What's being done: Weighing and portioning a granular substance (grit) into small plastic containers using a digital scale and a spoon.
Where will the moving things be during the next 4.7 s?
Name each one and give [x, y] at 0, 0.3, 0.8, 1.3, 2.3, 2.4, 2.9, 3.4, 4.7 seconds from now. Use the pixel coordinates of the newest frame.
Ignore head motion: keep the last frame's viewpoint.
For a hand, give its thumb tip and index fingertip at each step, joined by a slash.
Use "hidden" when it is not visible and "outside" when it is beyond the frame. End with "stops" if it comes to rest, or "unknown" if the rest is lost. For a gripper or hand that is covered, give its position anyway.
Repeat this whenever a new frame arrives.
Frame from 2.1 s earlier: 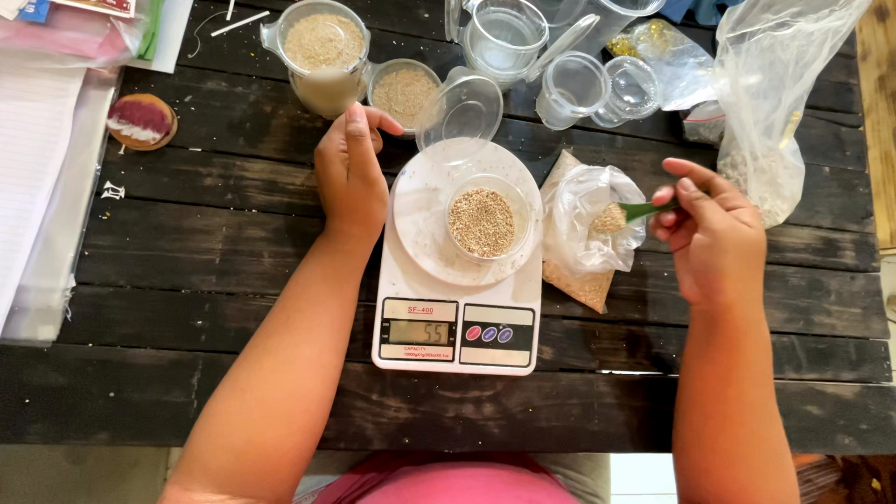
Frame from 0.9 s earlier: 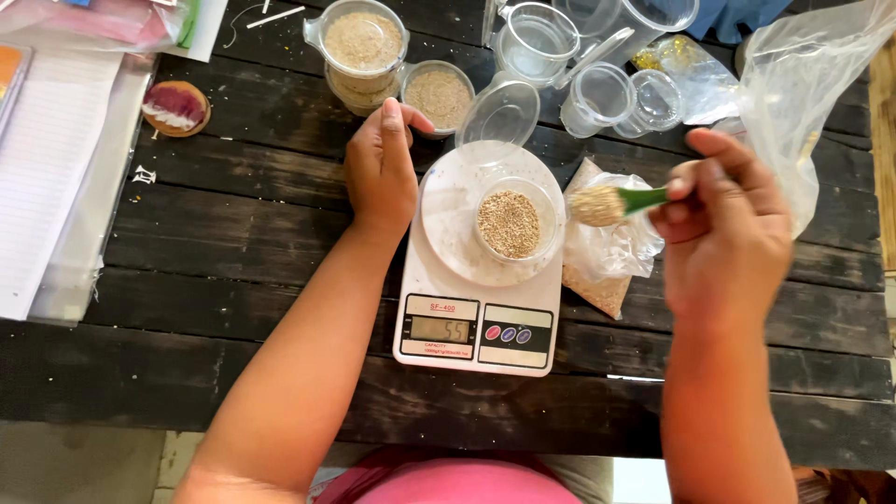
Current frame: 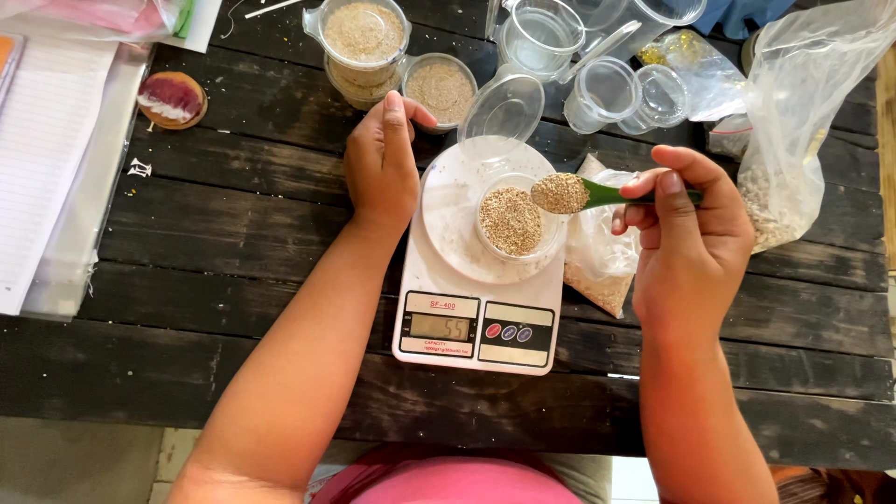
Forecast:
right hand: [669, 179]/[658, 159] [665, 182]/[656, 162] [667, 189]/[660, 170] [660, 195]/[656, 171] [650, 198]/[641, 178] [649, 200]/[641, 180] [648, 200]/[638, 181] [648, 200]/[640, 183] [655, 201]/[645, 185]

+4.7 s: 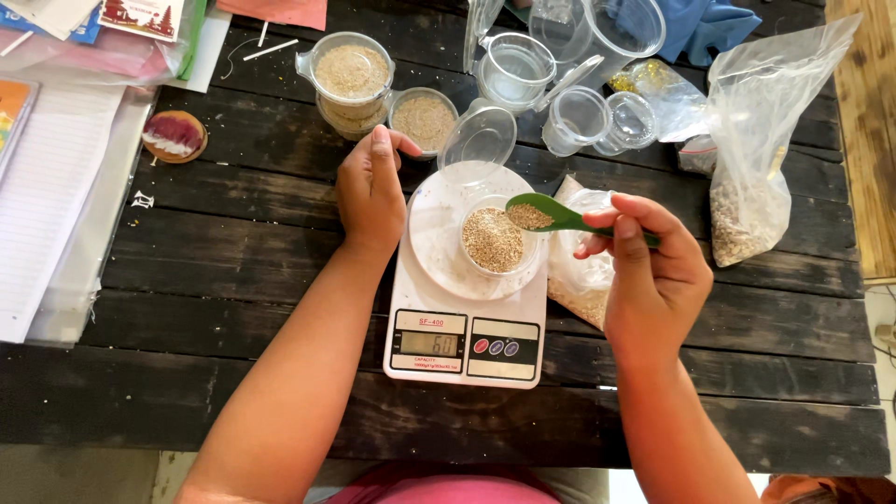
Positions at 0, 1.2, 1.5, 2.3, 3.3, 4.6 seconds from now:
green plastic spoon: [566, 218] [561, 220] [561, 219] [536, 223] [617, 241] [654, 216]
right hand: [626, 219]/[616, 204] [622, 227]/[612, 209] [617, 228]/[606, 212] [589, 232]/[571, 218] [652, 221]/[640, 211] [674, 209]/[665, 204]

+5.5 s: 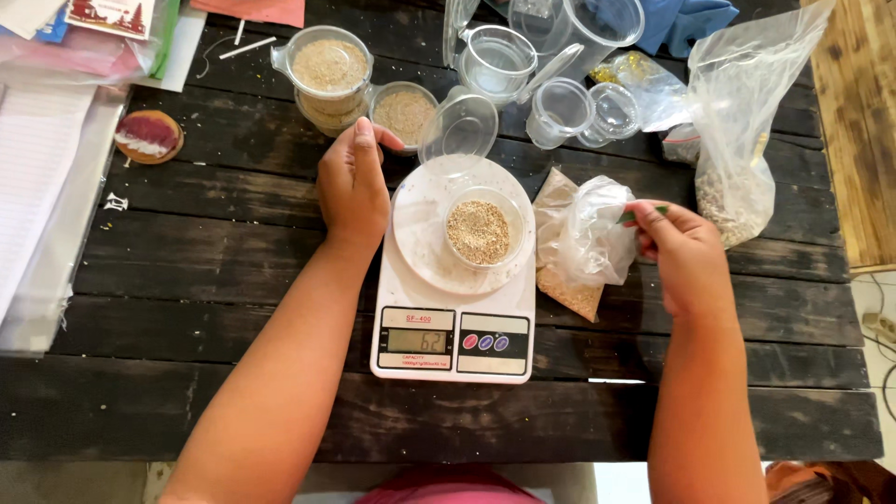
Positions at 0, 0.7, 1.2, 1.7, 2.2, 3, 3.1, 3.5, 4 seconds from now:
green plastic spoon: [630, 216] [665, 219] [665, 214] [572, 181] [551, 180] stops
right hand: [641, 204]/[629, 204] [712, 202]/[698, 209] [722, 194]/[709, 198] [621, 128]/[598, 146] [596, 135]/[575, 154] stops

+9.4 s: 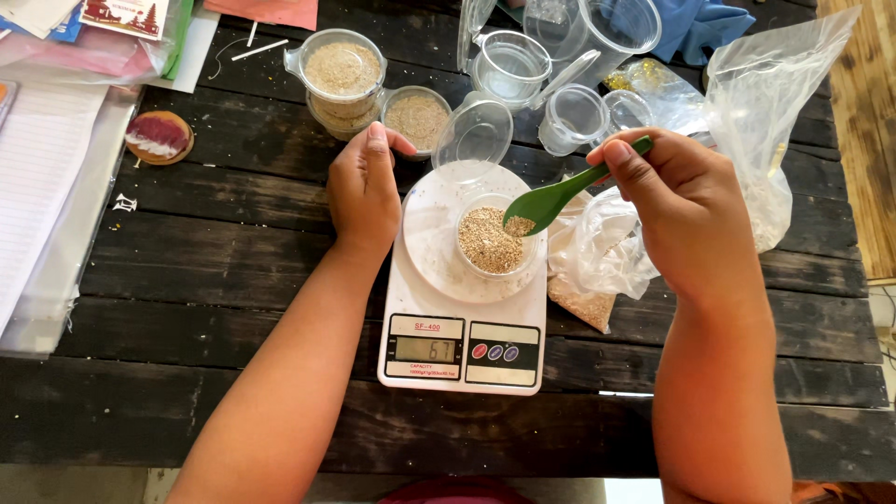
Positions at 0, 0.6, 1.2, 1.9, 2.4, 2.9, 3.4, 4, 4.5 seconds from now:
green plastic spoon: [563, 192] [562, 191] [530, 211] [691, 178] [637, 210] [613, 241] [596, 227] [640, 213] [675, 186]
right hand: [615, 145]/[590, 163] [612, 145]/[590, 164] [559, 191]/[540, 195] [741, 145]/[725, 146] [664, 195]/[641, 203] [616, 224]/[613, 242] [601, 208]/[596, 228] [672, 182]/[657, 199] [720, 152]/[703, 162]

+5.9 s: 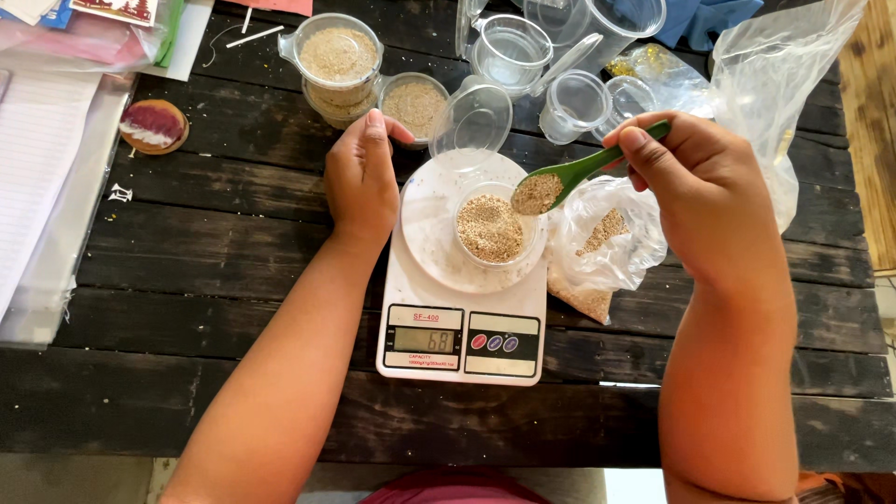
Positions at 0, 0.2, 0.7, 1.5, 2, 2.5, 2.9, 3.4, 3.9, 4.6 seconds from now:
green plastic spoon: [577, 171] [573, 172] [568, 165] [566, 167] [564, 169] [563, 169] [563, 169] [561, 169] [560, 168] [550, 186]
right hand: [629, 134]/[605, 145] [626, 135]/[602, 148] [621, 130]/[598, 144] [620, 132]/[597, 144] [620, 132]/[597, 144] [617, 133]/[593, 147] [618, 133]/[593, 147] [616, 132]/[593, 145] [613, 134]/[593, 145] [589, 161]/[570, 167]

